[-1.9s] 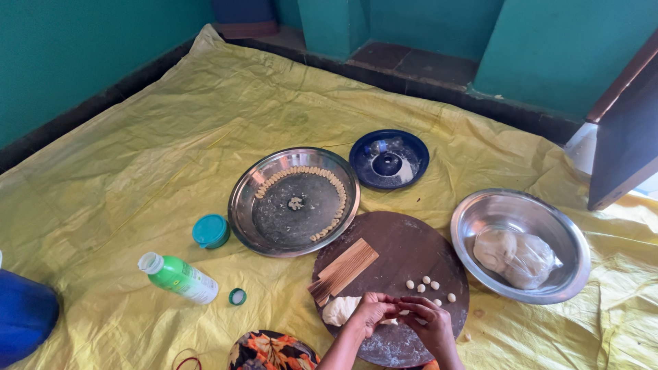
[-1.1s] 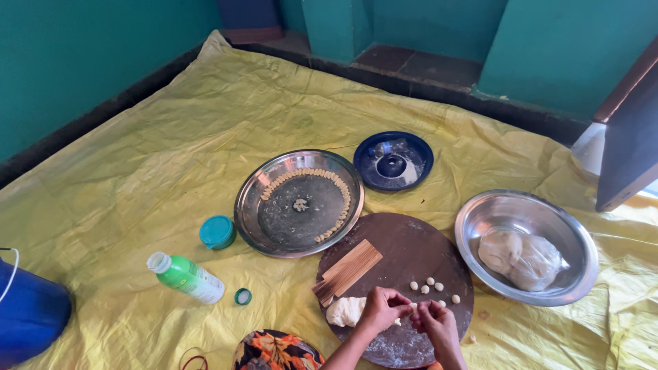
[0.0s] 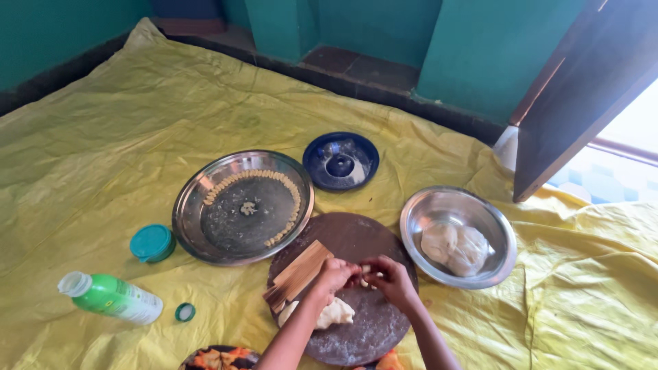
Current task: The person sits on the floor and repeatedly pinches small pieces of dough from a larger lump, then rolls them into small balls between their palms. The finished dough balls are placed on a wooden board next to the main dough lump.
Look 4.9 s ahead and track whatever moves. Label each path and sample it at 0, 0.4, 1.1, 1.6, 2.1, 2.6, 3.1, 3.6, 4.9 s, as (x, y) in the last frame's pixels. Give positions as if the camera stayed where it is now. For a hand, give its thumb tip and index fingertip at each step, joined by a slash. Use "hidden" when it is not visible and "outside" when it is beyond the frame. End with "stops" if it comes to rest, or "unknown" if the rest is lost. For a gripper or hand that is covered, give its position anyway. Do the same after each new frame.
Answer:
elongated dough lump: (320, 313) (320, 313) (320, 313) (320, 313) (320, 313) (320, 313) (320, 313) (320, 313) (298, 305)
small dough ball: (366, 269) (372, 275) (370, 276) (376, 278) (373, 280) (392, 276) (379, 274) (385, 277) (385, 277)
left hand: (359, 267)/(358, 273) (369, 281)/(364, 276) (367, 278)/(362, 276) (375, 284)/(369, 281) (368, 282)/(363, 283) (352, 285)/(337, 285) (343, 301)/(331, 299) (334, 288)/(335, 292) (343, 308)/(339, 295)
right hand: (363, 276)/(361, 261) (376, 277)/(372, 278) (372, 280)/(369, 275) (379, 272)/(379, 284) (376, 276)/(372, 278) (391, 275)/(389, 269) (382, 275)/(387, 281) (338, 299)/(330, 284) (341, 306)/(346, 305)

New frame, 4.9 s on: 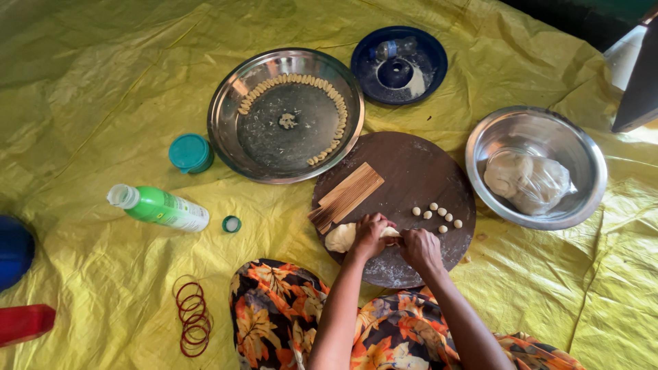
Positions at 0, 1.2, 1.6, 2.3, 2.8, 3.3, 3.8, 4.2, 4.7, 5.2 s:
elongated dough lump: (354, 237) (378, 243) (378, 243) (378, 243) (378, 243) (360, 239) stops
small dough ball: hidden hidden hidden hidden (417, 235) (408, 235) (409, 233) (430, 227) (444, 230) (444, 230)
left hand: (396, 241)/(392, 227) (439, 212)/(432, 197) (467, 211)/(437, 187) (447, 238)/(442, 202) (422, 218)/(404, 185) (383, 259)/(389, 213) (384, 257)/(387, 214) (387, 260)/(388, 213) (369, 246)/(376, 203) (391, 244)/(396, 227)
right hand: (397, 240)/(403, 240) (452, 217)/(433, 204) (479, 223)/(436, 208) (484, 220)/(438, 207) (432, 225)/(415, 213) (402, 236)/(403, 228) (414, 235)/(407, 223) (434, 225)/(429, 227) (405, 240)/(408, 229) (396, 241)/(397, 233)

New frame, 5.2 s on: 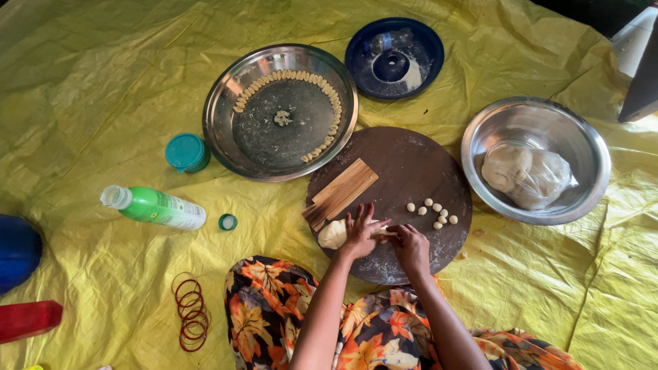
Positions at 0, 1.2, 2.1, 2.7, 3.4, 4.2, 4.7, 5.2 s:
elongated dough lump: (349, 233) (349, 233) (345, 247) stops
small dough ball: hidden hidden (390, 241) (401, 235) (412, 229) (397, 238) (405, 241) (412, 230)
left hand: (383, 239)/(389, 222) (385, 232)/(387, 216) (377, 204)/(393, 194) (447, 228)/(432, 197) (388, 226)/(384, 217) (395, 231)/(396, 223) (388, 221)/(384, 212) (399, 222)/(400, 223)
right hand: (387, 236)/(388, 228) (390, 243)/(388, 237) (386, 242)/(388, 235) (447, 234)/(420, 211) (425, 225)/(411, 221) (406, 244)/(403, 235) (407, 246)/(407, 233) (417, 234)/(417, 226)

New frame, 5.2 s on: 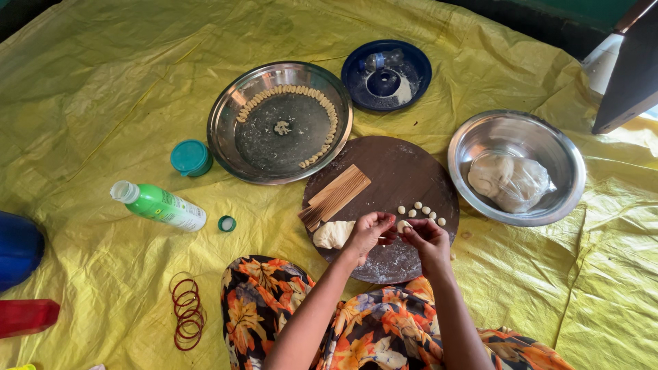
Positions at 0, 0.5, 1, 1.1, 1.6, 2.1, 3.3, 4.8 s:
small dough ball: (403, 226) (402, 225) (398, 225) (398, 224) (400, 226) (394, 225) (383, 236) (393, 234)
left hand: (391, 219)/(392, 221) (395, 223)/(395, 222) (395, 223)/(394, 220) (391, 218)/(394, 221) (385, 213)/(392, 221) (374, 208)/(387, 225) (383, 234)/(381, 229) (376, 234)/(376, 214)
right hand: (408, 230)/(408, 223) (408, 228)/(407, 220) (397, 233)/(398, 218) (398, 232)/(399, 218) (405, 229)/(403, 223) (403, 230)/(399, 222) (385, 240)/(385, 234) (396, 239)/(396, 229)

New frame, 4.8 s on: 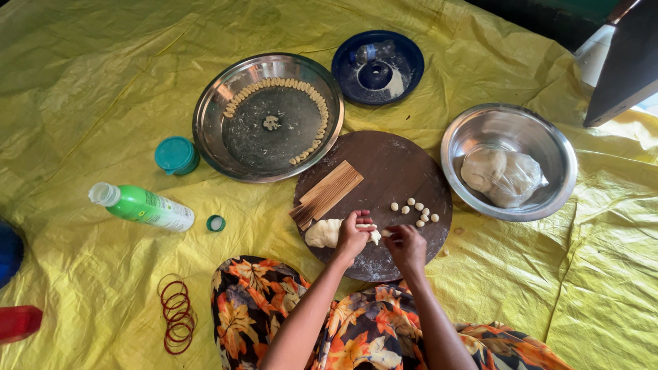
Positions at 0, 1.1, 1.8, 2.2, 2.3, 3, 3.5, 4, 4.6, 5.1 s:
small dough ball: (386, 233) hidden (409, 217) stops
left hand: (369, 233)/(368, 212) (356, 246)/(359, 206) (360, 248)/(360, 207) (369, 249)/(367, 212) (364, 248)/(368, 211) (364, 236)/(367, 211) (369, 235)/(370, 229) (370, 233)/(369, 233) (369, 236)/(365, 221) (368, 232)/(366, 228)
right hand: (389, 238)/(389, 227) (370, 246)/(379, 214) (368, 245)/(372, 218) (370, 241)/(372, 226) (370, 242)/(372, 226) (382, 238)/(382, 233) (378, 233)/(379, 223) (372, 232)/(372, 221) (374, 237)/(373, 230) (375, 237)/(372, 228)

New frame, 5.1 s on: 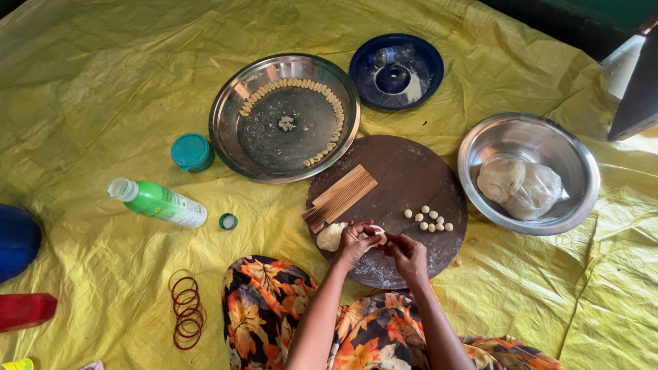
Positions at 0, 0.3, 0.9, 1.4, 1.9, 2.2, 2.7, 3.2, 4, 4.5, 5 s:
left hand: (380, 239)/(379, 234) (382, 244)/(383, 240) (382, 239)/(381, 238) (382, 242)/(384, 239) (386, 244)/(385, 232) (387, 246)/(384, 241) (386, 238)/(383, 240) (370, 227)/(373, 218) (373, 233)/(378, 229) (392, 237)/(389, 243) (390, 246)/(390, 241)
right hand: (388, 244)/(386, 235) (383, 246)/(389, 238) (386, 246)/(384, 232) (385, 247)/(389, 240) (389, 246)/(387, 234) (390, 244)/(389, 238) (386, 245)/(387, 233) (394, 238)/(393, 233) (401, 240)/(399, 232) (394, 246)/(396, 238) (395, 249)/(394, 248)

